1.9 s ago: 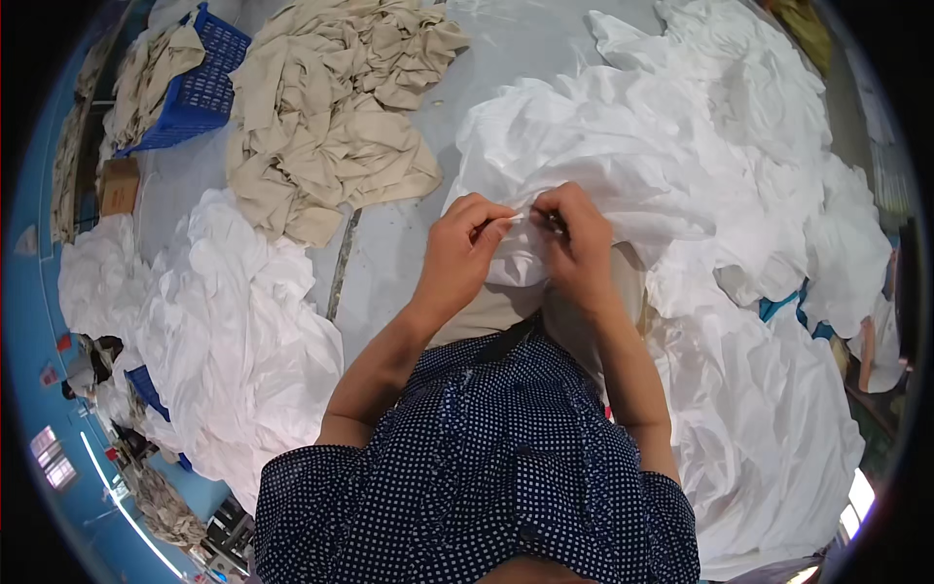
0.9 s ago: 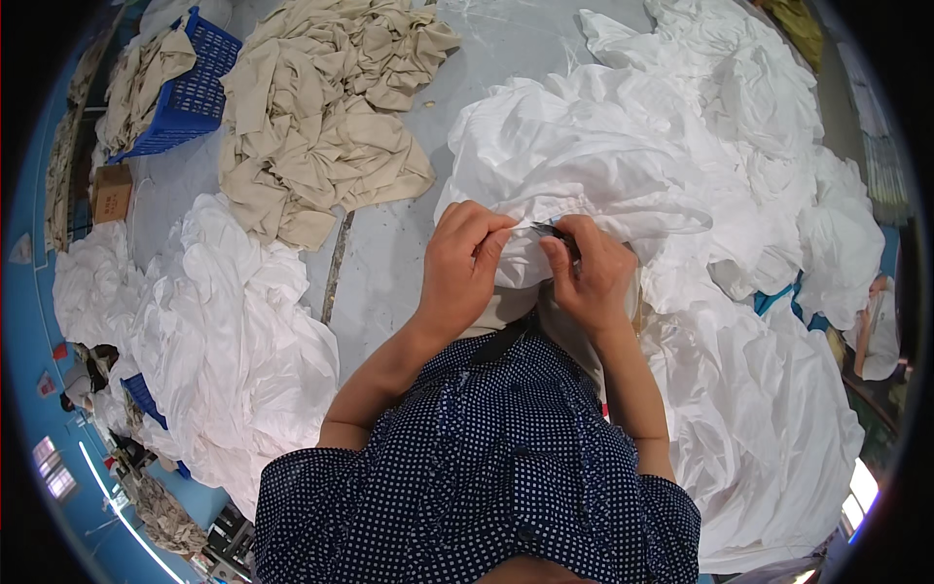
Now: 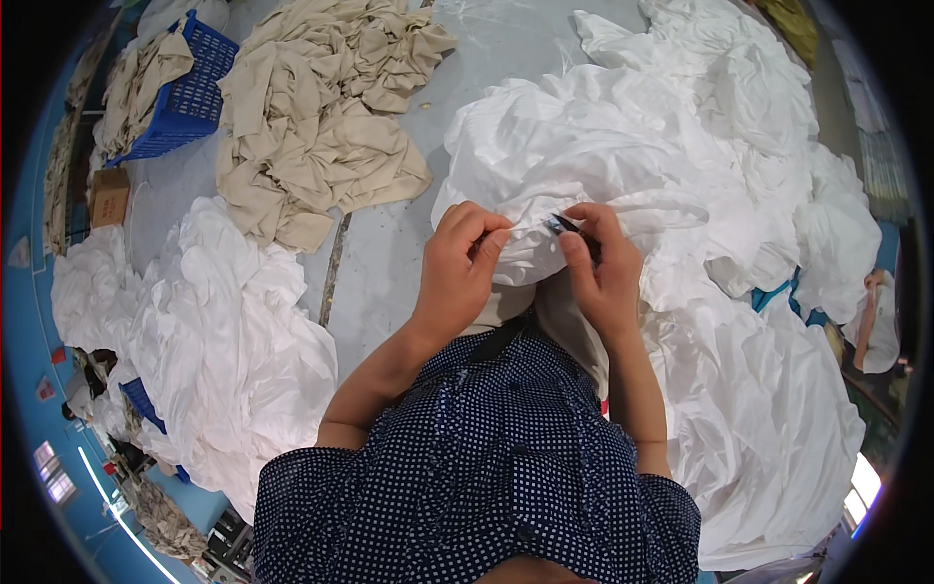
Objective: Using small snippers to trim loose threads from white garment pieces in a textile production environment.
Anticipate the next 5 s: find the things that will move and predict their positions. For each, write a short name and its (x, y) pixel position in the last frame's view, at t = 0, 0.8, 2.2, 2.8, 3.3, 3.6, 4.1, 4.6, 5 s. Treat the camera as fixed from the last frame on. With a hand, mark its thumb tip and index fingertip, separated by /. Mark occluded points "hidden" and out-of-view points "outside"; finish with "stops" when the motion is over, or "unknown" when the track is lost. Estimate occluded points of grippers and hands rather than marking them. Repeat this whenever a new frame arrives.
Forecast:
small black thread snippers: (572, 231) (555, 238) (542, 252) (540, 253) (563, 248) (585, 280) (577, 272) (521, 285) (526, 285)
white garment with blue tag: (559, 172) (562, 175) (557, 176) (557, 177) (555, 176) (554, 176) (551, 183) stops
left hand: (502, 233)/(502, 232) (508, 239)/(509, 234) (505, 245)/(507, 244) (505, 245)/(509, 245) (500, 264)/(499, 231) (488, 259)/(490, 226) (478, 266)/(482, 264) (474, 275)/(471, 281) (472, 276)/(469, 283)
right hand: (562, 238)/(574, 219) (554, 241)/(566, 232) (537, 259)/(554, 250) (536, 257)/(553, 247) (544, 250)/(547, 236) (546, 295)/(560, 289) (539, 273)/(540, 262) (510, 293)/(530, 278) (511, 292)/(529, 282)

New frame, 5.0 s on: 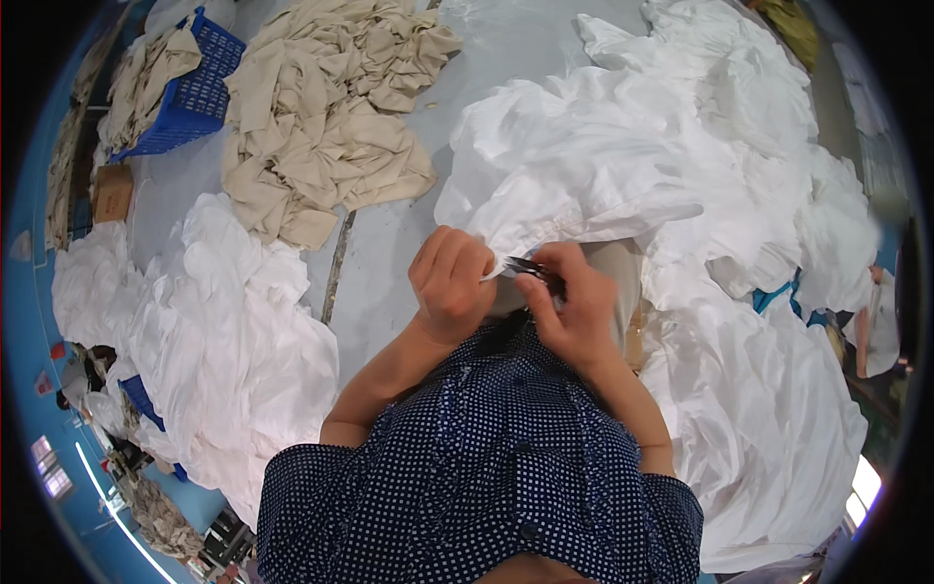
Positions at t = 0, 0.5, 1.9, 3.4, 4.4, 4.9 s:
small black thread snippers: (534, 270) (723, 248) hidden (702, 167) (687, 181) (690, 138)
white garment with blue tag: (559, 172) (530, 156) hidden hidden hidden hidden
white garment with blue tag: hidden hidden hidden (677, 114) (561, 122) (549, 131)
left hand: (481, 262)/(479, 267) (263, 116)/(245, 103) unknown
right hand: (520, 276)/(537, 267) (706, 236)/(712, 238) unknown

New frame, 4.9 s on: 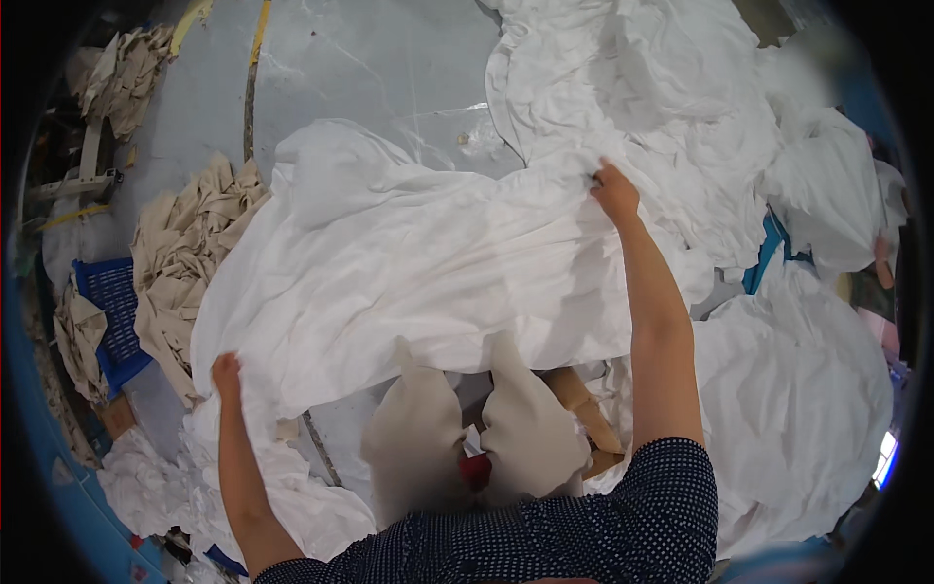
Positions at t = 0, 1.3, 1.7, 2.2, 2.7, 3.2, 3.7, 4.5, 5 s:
small black thread snippers: (595, 178) outside (584, 521) (587, 556) (626, 525) (649, 554) (606, 537) (640, 533) (614, 561)
white garment with blue tag: (430, 263) (366, 435) (368, 397) (399, 384) (451, 388) (444, 388) (440, 394) (449, 406) (457, 419)
left hand: (241, 359)/(242, 358) (239, 512)/(222, 504) (429, 561)/(428, 554) (502, 524)/(517, 496) (588, 517)/(611, 484) (583, 524)/(604, 488) (562, 535)/(576, 496) (524, 544)/(528, 499) (549, 565)/(558, 530)
right hand: (598, 185)/(600, 172) outside (565, 514)/(565, 508) (573, 549)/(565, 555) (605, 525)/(605, 524) (641, 560)/(651, 542) (595, 540)/(613, 534) (618, 534)/(623, 529) (598, 556)/(604, 552)

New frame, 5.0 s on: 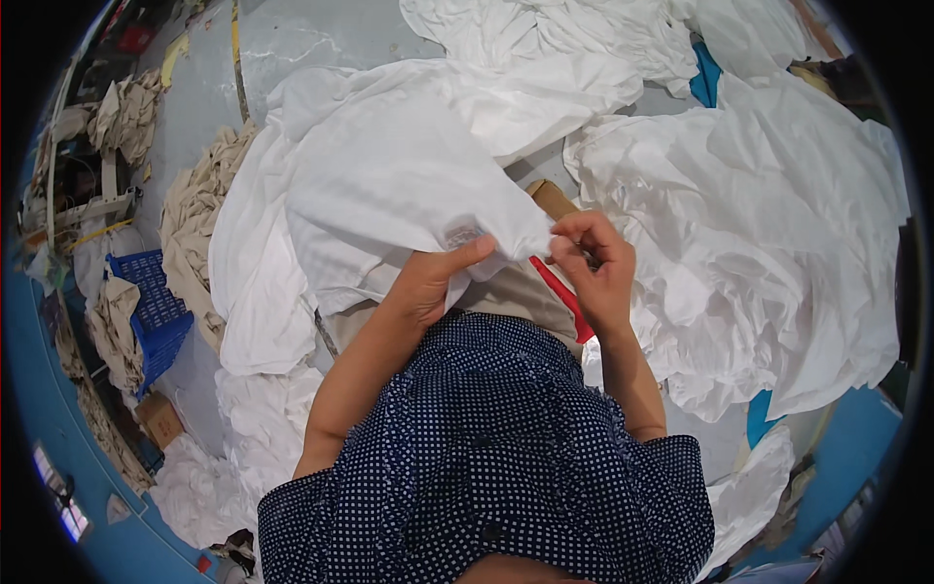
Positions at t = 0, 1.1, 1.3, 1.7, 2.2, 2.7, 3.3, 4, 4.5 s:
small black thread snippers: (587, 254) (538, 249) (536, 250) (552, 246) (555, 230) (602, 198) (470, 238) (498, 225) (500, 240)
white garment with blue tag: (394, 175) (380, 186) (379, 186) (381, 182) (382, 182) (378, 183) (359, 182) (359, 185) (369, 182)
left hand: (481, 244)/(490, 215) (487, 225)/(484, 204) (488, 225)/(485, 207) (488, 226)/(484, 203) (480, 223)/(476, 201) (435, 207)/(468, 217) (449, 231)/(460, 225) (459, 239)/(462, 233) (454, 239)/(461, 233)
right hand: (556, 242)/(561, 236) (538, 258)/(555, 243) (537, 257)/(554, 244) (542, 252)/(549, 243) (536, 238)/(533, 222) (563, 200)/(569, 205) (476, 225)/(475, 216) (486, 232)/(500, 212) (475, 250)/(491, 234)

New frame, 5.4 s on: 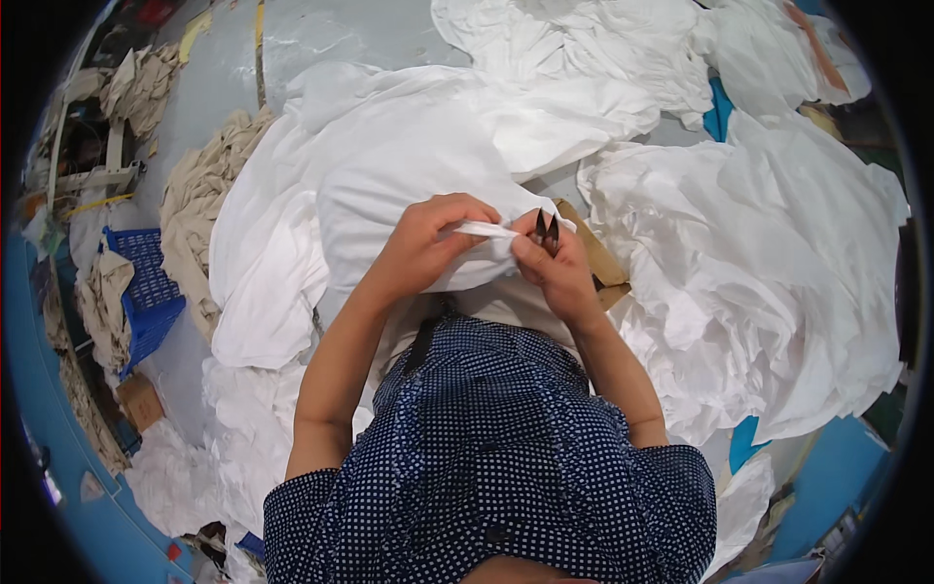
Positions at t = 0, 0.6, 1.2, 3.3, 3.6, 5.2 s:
small black thread snippers: (547, 232) (521, 214) (628, 143) (543, 190) hidden hidden
white garment with blue tag: (401, 175) (389, 177) (385, 173) (336, 216) (416, 144) (346, 167)
left hand: (467, 234)/(485, 223) (486, 212)/(476, 236) (413, 257)/(403, 234) (362, 301)/(334, 277) (316, 274)/(303, 258) (270, 222)/(264, 211)
right hand: (514, 243)/(514, 240) (502, 226)/(495, 228) (617, 140)/(617, 143) (543, 194)/(519, 173) unknown

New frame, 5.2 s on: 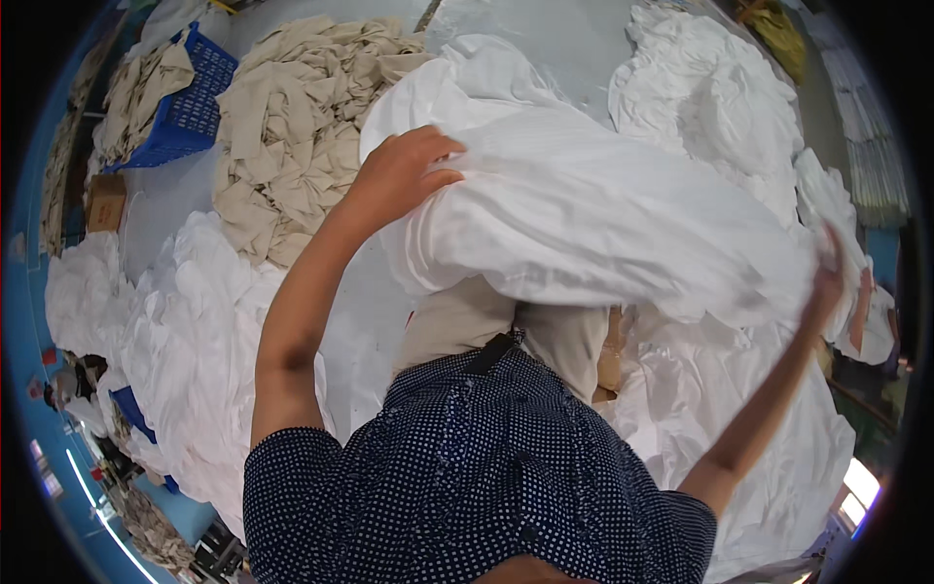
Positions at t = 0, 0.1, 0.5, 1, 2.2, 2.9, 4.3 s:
small black thread snippers: hidden hidden (657, 263) (788, 297) (668, 275) (629, 280) (650, 288)
white garment with blue tag: (562, 197) (557, 191) (536, 176) (527, 177) (561, 188) (584, 199) (551, 195)
left hand: (456, 175)/(455, 159) (453, 189)/(447, 171) (407, 208)/(409, 202) (398, 168)/(410, 151) (579, 259)/(584, 245) (605, 264)/(602, 257) (457, 226)/(465, 222)
right hand: (811, 265)/(822, 237) (750, 264)/(762, 221) (661, 259)/(659, 236) (781, 292)/(789, 279) (661, 275)/(658, 268) (624, 278)/(636, 276) (635, 276)/(637, 270)

